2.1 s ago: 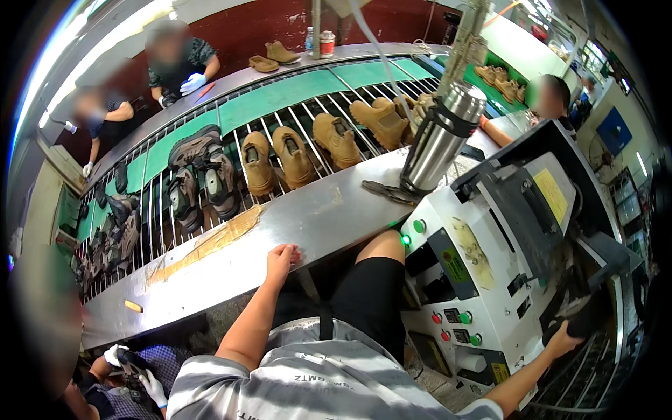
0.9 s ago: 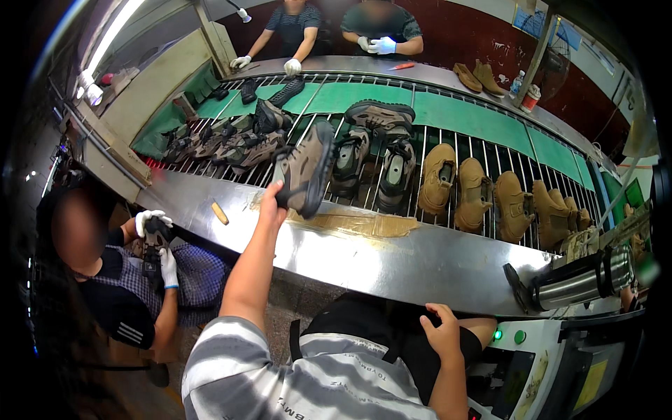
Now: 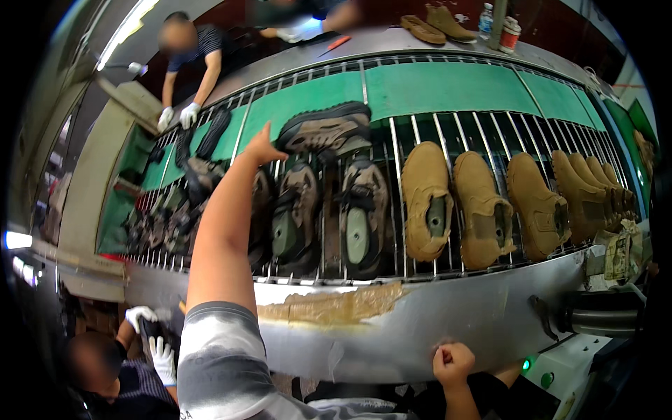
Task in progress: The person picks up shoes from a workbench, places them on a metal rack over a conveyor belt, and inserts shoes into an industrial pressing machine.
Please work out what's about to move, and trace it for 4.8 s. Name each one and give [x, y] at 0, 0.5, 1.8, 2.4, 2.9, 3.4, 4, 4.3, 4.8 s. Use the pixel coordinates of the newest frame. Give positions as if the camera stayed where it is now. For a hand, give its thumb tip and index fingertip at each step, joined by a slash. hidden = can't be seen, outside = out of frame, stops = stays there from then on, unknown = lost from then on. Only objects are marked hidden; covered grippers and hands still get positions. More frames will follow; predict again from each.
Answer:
left hand: [286, 157]/[269, 120] [289, 129]/[280, 100] outside outside outside outside [496, 307]/[487, 310] [491, 304]/[483, 308] [490, 306]/[481, 309]

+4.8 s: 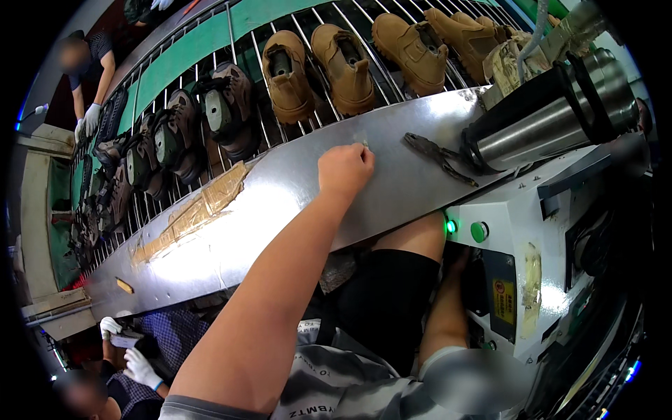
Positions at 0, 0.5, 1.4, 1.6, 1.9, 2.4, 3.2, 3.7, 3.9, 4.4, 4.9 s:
right hand: [468, 241]/[459, 230] [467, 245]/[459, 237] [466, 233]/[470, 231] [466, 228]/[470, 226] [466, 236]/[469, 234] [462, 242]/[465, 239] [461, 238]/[462, 234] [457, 237]/[458, 239] stops

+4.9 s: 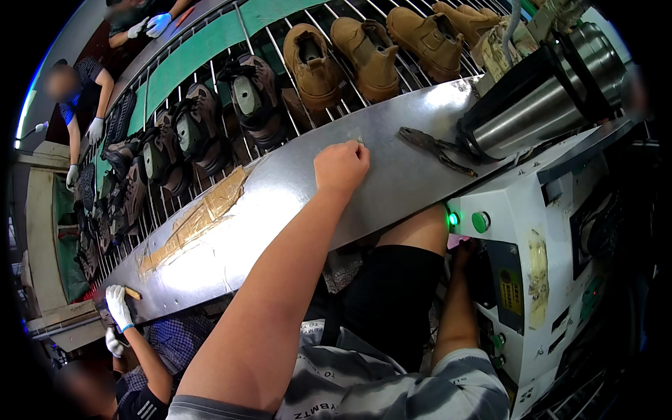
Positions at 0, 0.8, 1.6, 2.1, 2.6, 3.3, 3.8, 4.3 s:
right hand: [460, 239]/[465, 235] [461, 239]/[470, 233] [460, 233]/[470, 230] [466, 221]/[475, 225] [471, 214]/[476, 217] [471, 220]/[474, 221] [472, 222]/[473, 222] [471, 217]/[476, 216]

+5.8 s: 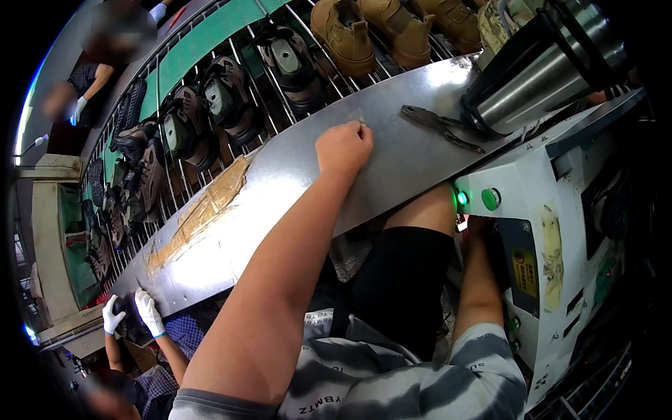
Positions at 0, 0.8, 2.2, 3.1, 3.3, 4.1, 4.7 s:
brown and black hiking shoe: [608, 202] [608, 202] [608, 202] [608, 202] [608, 202] [608, 202] [515, 218]
left hand: [363, 129]/[357, 136] [362, 129]/[355, 137] [361, 131]/[355, 139] [361, 132]/[356, 139] [360, 132]/[355, 139] [354, 132]/[349, 138] [314, 214]/[316, 217]
right hand: [475, 206]/[483, 207] [478, 194]/[485, 193] [468, 209]/[475, 210] [467, 210]/[471, 216] [466, 210]/[471, 217] [506, 273]/[513, 248] [613, 163]/[625, 165]

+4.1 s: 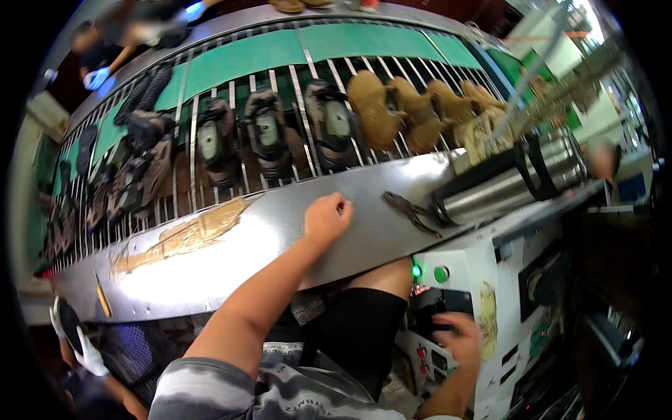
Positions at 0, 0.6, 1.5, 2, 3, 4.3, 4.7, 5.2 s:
brown and black hiking shoe: [546, 279] [458, 292] [141, 253] [141, 276] [173, 203] [212, 156] stops
brown and black hiking shoe: [70, 325] [70, 325] [70, 325] [210, 163] [562, 312] [551, 283] stops
left hand: [348, 203]/[342, 207] [302, 261]/[302, 263] [155, 301]/[166, 265] [169, 312]/[149, 300] [190, 225]/[164, 212] [402, 286]/[401, 268] [431, 282]/[432, 279] [354, 268]/[359, 271]
right hand: [449, 327]/[456, 309] [554, 248]/[566, 249] [219, 275]/[232, 215] [183, 170]/[233, 161] [568, 310]/[574, 296] [461, 382]/[459, 383] [401, 307]/[405, 302] [403, 302]/[408, 301]

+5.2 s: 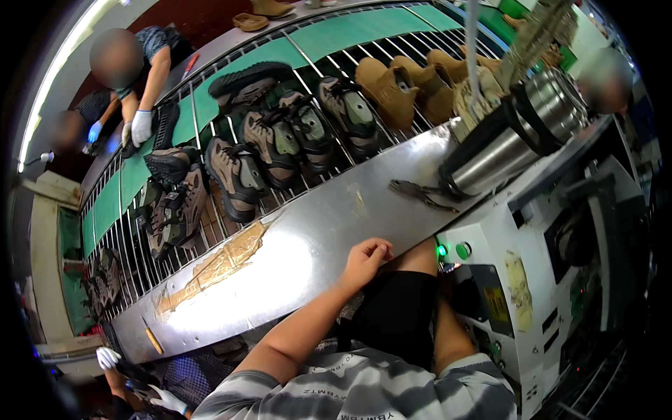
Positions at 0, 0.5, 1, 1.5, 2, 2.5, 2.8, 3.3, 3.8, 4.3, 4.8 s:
brown and black hiking shoe: [580, 346] [580, 346] [580, 346] [580, 346] [580, 346] [578, 346] [593, 336] [573, 359] [243, 252] [168, 216] [173, 210]
brown and black hiking shoe: [250, 85] [250, 85] [250, 85] [250, 85] [250, 85] [250, 85] [250, 85] [250, 85] [250, 85] [267, 89] [272, 87]
left hand: [386, 248]/[391, 250] [389, 248]/[392, 250] [386, 250]/[389, 253] [385, 250]/[387, 252] [382, 250]/[384, 253] [381, 249]/[384, 251] [381, 249]/[384, 251] [410, 300]/[419, 278] [203, 309]/[214, 263] [173, 233]/[158, 230] [181, 234]/[160, 227]
right hand: [445, 272]/[451, 270] [445, 268]/[444, 265] [439, 270]/[443, 269] [437, 268]/[447, 263] [436, 323]/[438, 312] [589, 337]/[598, 345] [585, 348]/[589, 357] [522, 359]/[542, 344] [275, 271]/[273, 242] [277, 56]/[294, 68] [279, 68]/[280, 74]

